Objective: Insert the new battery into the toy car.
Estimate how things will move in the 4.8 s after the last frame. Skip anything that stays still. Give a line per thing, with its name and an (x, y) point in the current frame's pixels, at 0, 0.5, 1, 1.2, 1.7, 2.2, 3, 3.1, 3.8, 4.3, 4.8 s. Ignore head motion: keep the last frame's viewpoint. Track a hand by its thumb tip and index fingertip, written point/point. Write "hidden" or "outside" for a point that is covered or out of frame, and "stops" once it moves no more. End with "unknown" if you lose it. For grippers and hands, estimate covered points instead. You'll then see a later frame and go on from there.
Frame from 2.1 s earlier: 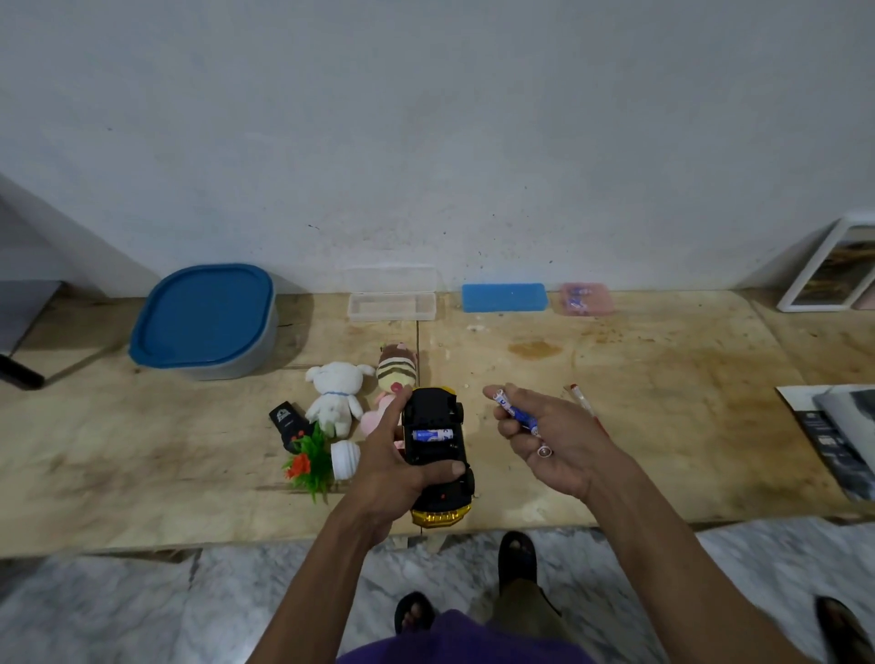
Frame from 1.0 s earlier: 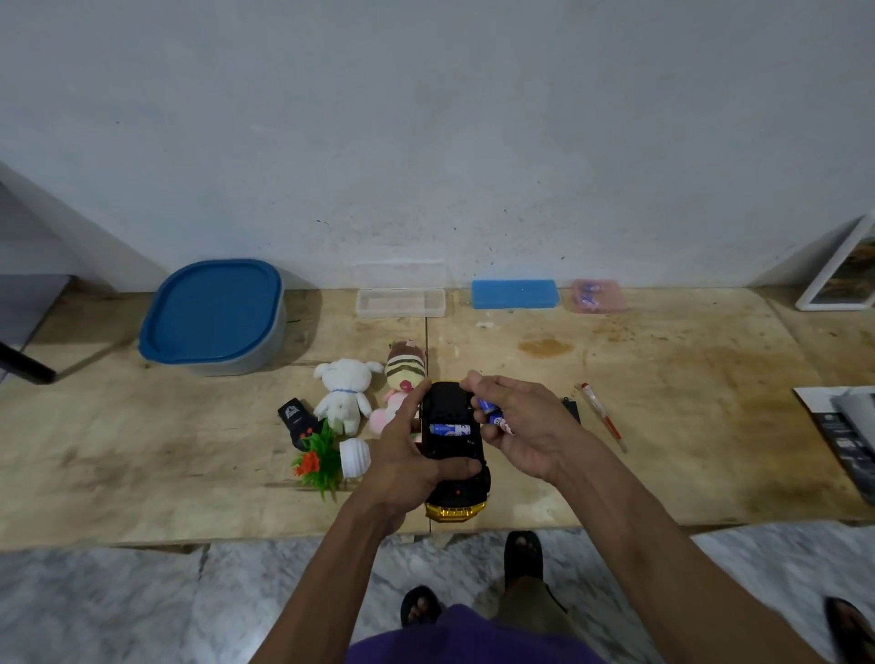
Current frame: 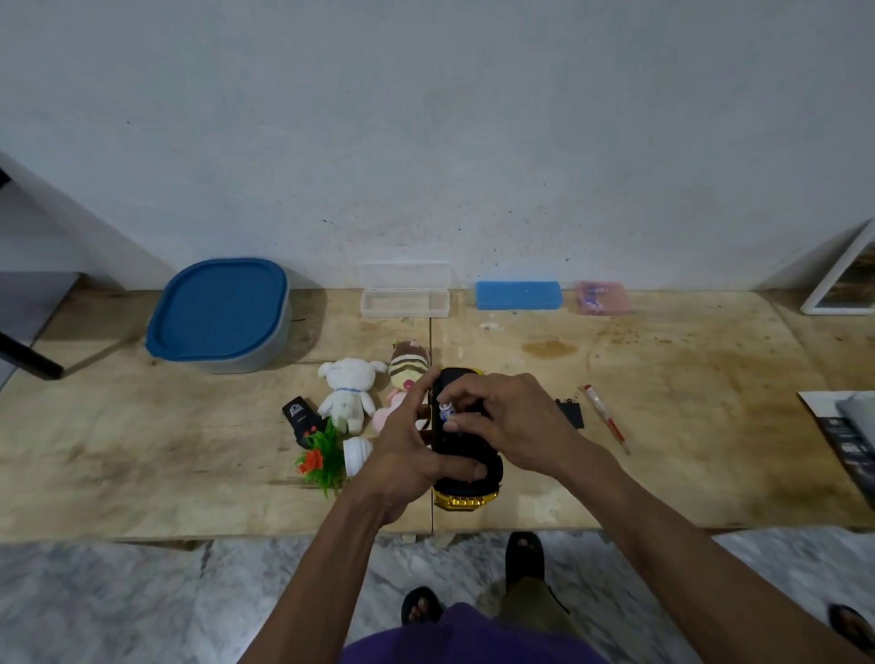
yellow toy car: (465, 440) (466, 435) (439, 440) (446, 441) (451, 440) (450, 436) (447, 425) (451, 424) (476, 427) (510, 414) (534, 400)
blue and white AA battery: (448, 409) (448, 418) (437, 431) (444, 433) (447, 431) (446, 427) (444, 417) (445, 417) (469, 421) (509, 408) (532, 394)
blue and white AA battery: hidden hidden (525, 457) (519, 429) (496, 410) (500, 412) (443, 429) (445, 431) (469, 433) (510, 417) (534, 402)
left hand: (480, 480)/(451, 373) (482, 477)/(453, 369) (457, 479)/(425, 380) (463, 480)/(432, 382) (468, 480)/(438, 380) (466, 479)/(436, 375) (466, 468)/(430, 367) (466, 468)/(432, 366) (486, 471)/(464, 373) (535, 438)/(492, 376) (560, 417)/(510, 366)
right hand: (447, 421)/(439, 398) (447, 426)/(443, 425) (524, 447)/(510, 429) (519, 425)/(518, 415) (505, 391)/(494, 392) (488, 409)/(480, 402) (462, 418)/(469, 420) (456, 420)/(470, 423) (480, 423)/(486, 415) (575, 405)/(579, 389) (569, 414)/(574, 401)

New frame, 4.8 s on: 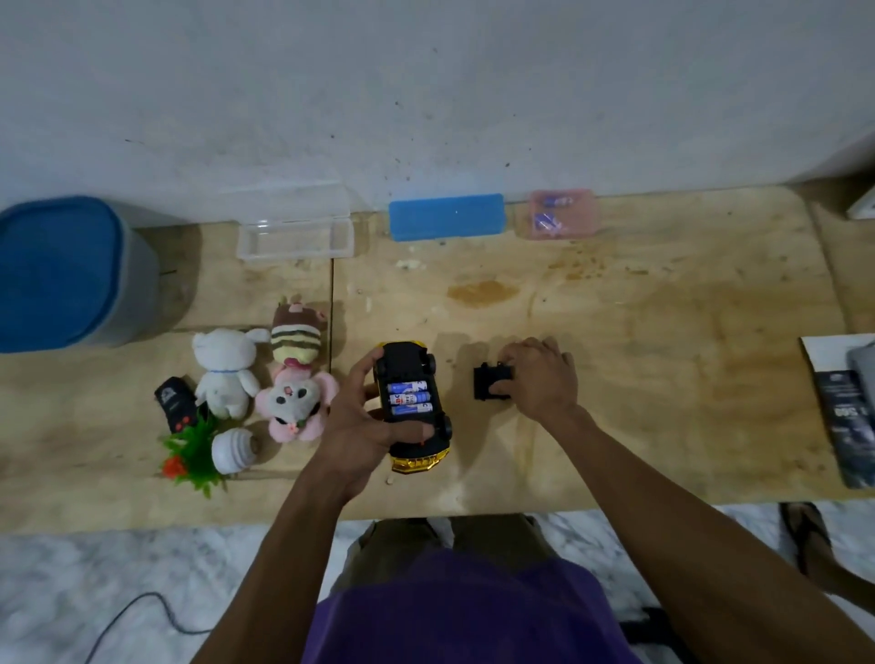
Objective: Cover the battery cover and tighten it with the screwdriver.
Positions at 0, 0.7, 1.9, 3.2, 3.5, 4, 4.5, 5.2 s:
yellow toy car: (412, 407) (374, 413) (334, 422) (415, 405) (454, 385) (444, 380) (365, 423) (338, 462)
blue and white AA battery: (412, 409) (372, 428) hidden hidden hidden hidden hidden hidden
black battery cover: (492, 382) (364, 401) (322, 423) (414, 402) (455, 380) (444, 375) (361, 424) (331, 467)
red and clear screwdriver: (542, 371) (542, 371) (542, 371) (542, 371) (531, 356) (524, 358) (469, 302) (432, 342)
left hand: (432, 441)/(394, 352) (392, 490)/(352, 333) (356, 508)/(315, 336) (432, 456)/(410, 343) (471, 424)/(443, 329) (462, 421)/(428, 324) (388, 478)/(351, 347) (364, 522)/(319, 374)
right hand: (492, 384)/(502, 366) (383, 376)/(395, 366) (337, 390)/(348, 381) (514, 352)/(505, 348) (530, 351)/(538, 374) (539, 361)/(542, 367) (445, 322)/(456, 297) (388, 387)/(424, 311)

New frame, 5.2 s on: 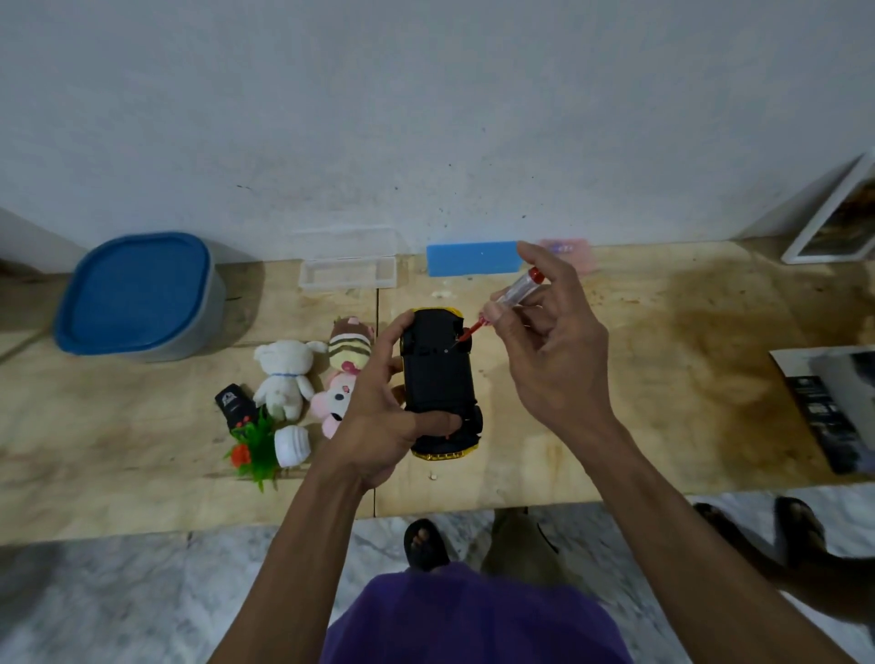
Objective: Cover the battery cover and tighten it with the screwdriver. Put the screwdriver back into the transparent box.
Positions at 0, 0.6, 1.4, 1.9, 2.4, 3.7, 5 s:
yellow toy car: (440, 383) (439, 379) (429, 383) (423, 384) (423, 389) (443, 364) (479, 366)
black battery cover: (440, 379) (439, 376) (429, 380) (424, 382) (424, 387) hidden hidden
red and clear screwdriver: (503, 303) (488, 303) (466, 306) (463, 309) (455, 309) (550, 321) (558, 347)
left hand: (461, 431)/(426, 317) (460, 428)/(425, 311) (451, 432)/(416, 316) (443, 433)/(410, 318) (439, 438)/(411, 326) (444, 362)/(428, 323) (490, 373)/(458, 351)
right hand: (495, 303)/(523, 246) (481, 301)/(506, 243) (463, 298)/(481, 236) (467, 299)/(483, 239) (451, 301)/(470, 243) (551, 310)/(569, 275) (551, 323)/(555, 322)

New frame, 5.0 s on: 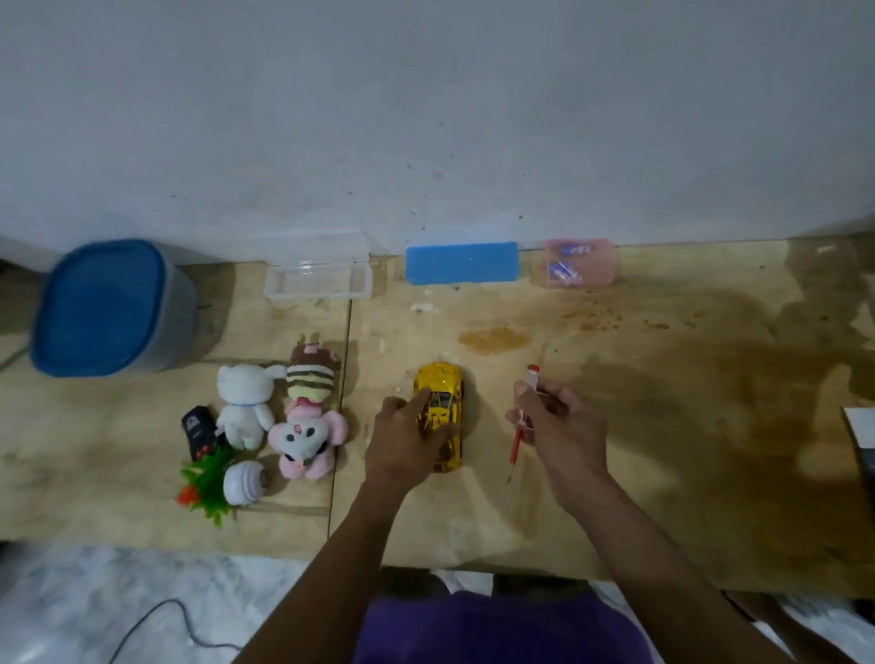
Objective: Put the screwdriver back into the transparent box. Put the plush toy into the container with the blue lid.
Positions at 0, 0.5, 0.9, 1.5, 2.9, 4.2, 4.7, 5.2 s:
red and clear screwdriver: (524, 418) (316, 306) (298, 275) (306, 274) hidden hidden hidden hidden
blue container lid: (98, 307) (98, 307) (98, 307) (98, 307) (98, 307) (99, 309) (57, 323) (53, 499)
left hand: (453, 423)/(424, 387) (272, 343)/(264, 329) (268, 296)/(257, 270) (283, 292)/(271, 272) (271, 289)/(273, 256) (60, 320)/(54, 315) (20, 336)/outside (13, 517)/outside
right hand: (520, 384)/(527, 380) (322, 312)/(321, 309) (311, 285)/(303, 277) (329, 259)/(326, 232) (323, 281)/(323, 253) (124, 313)/(155, 297) (81, 321)/(127, 295) (78, 502)/(129, 461)

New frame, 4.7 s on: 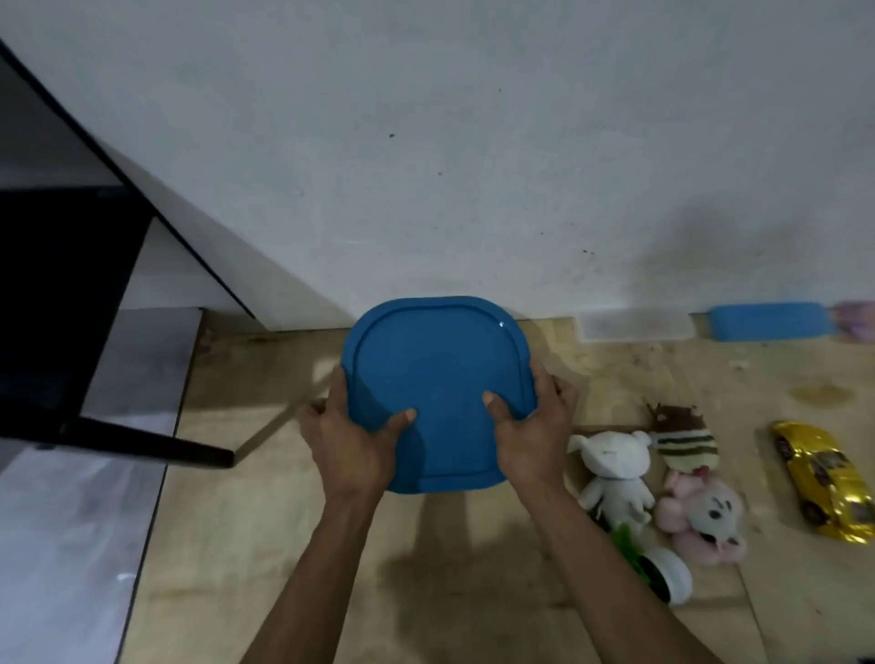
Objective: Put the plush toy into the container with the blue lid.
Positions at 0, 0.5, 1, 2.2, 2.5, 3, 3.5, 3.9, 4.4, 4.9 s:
blue container lid: (437, 393) (461, 631) (442, 599) (444, 578) stops
white plush toy: (615, 478) (615, 478) (615, 478) (601, 454) (610, 456) (594, 417) (400, 365) stops
brown striped bee plush: (684, 440) (684, 440) (684, 440) (675, 431) (656, 425) (673, 372) (453, 331) (454, 343) stops
pink mouse plush: (703, 516) (703, 516) (703, 516) (735, 540) (727, 518) (659, 455) (454, 412) (448, 411) (477, 417) (477, 417)
left hand: (415, 411)/(340, 368) outside/(344, 608) (432, 625)/(352, 570) (643, 445)/(591, 420) (670, 444)/(608, 420) (622, 392)/(599, 379) (412, 346)/(392, 333) (413, 348)/(397, 333) (568, 486)/(552, 456) (614, 523)/(597, 514)
right hand: (491, 391)/(534, 358) (509, 630)/(550, 564) (485, 603)/(530, 545) (689, 445)/(732, 424) (671, 439)/(697, 416) (684, 387)/(712, 361) (448, 340)/(475, 309) (462, 354)/(472, 326) (704, 521)/(692, 494) (700, 540)/(673, 508)

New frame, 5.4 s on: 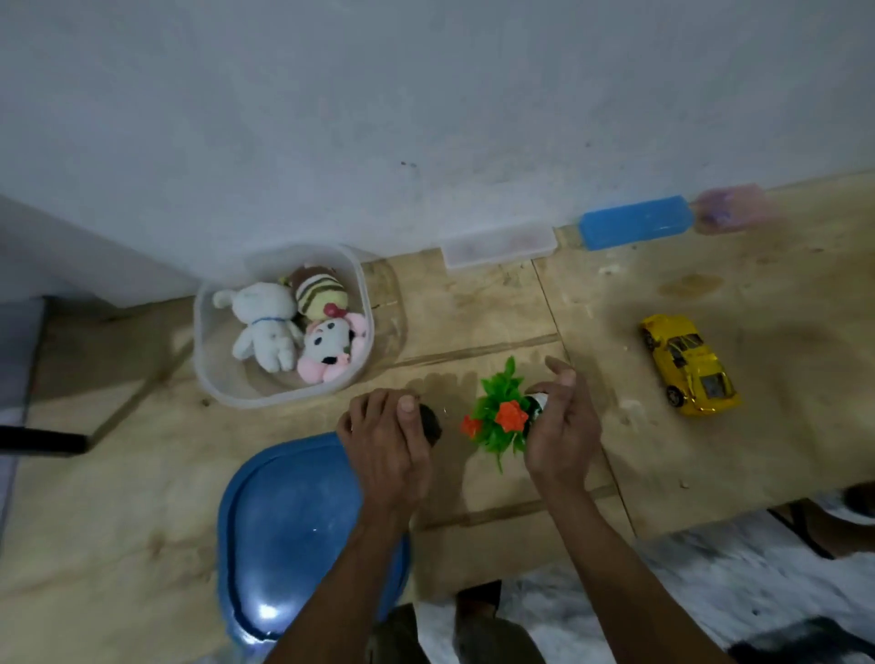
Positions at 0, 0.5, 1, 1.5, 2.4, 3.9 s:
blue container lid: (304, 541) (304, 541) (304, 541) (304, 541) (315, 574) (275, 318)
small black remote control: (424, 424) (248, 332) (246, 381) (246, 381) (246, 381) hidden
artificial plant in white pot: (510, 413) (299, 334) (288, 327) (288, 327) (288, 327) hidden
left hand: (396, 396)/(416, 404) (184, 298)/(235, 320) (192, 296)/(235, 299) (206, 438)/(191, 413) (288, 627)/(188, 580) (269, 331)/(191, 274)
right hand: (574, 376)/(546, 361) (289, 269)/(292, 260) (281, 242)/(275, 241) (323, 397)/(335, 365) (374, 559)/(412, 502) (310, 293)/(344, 257)

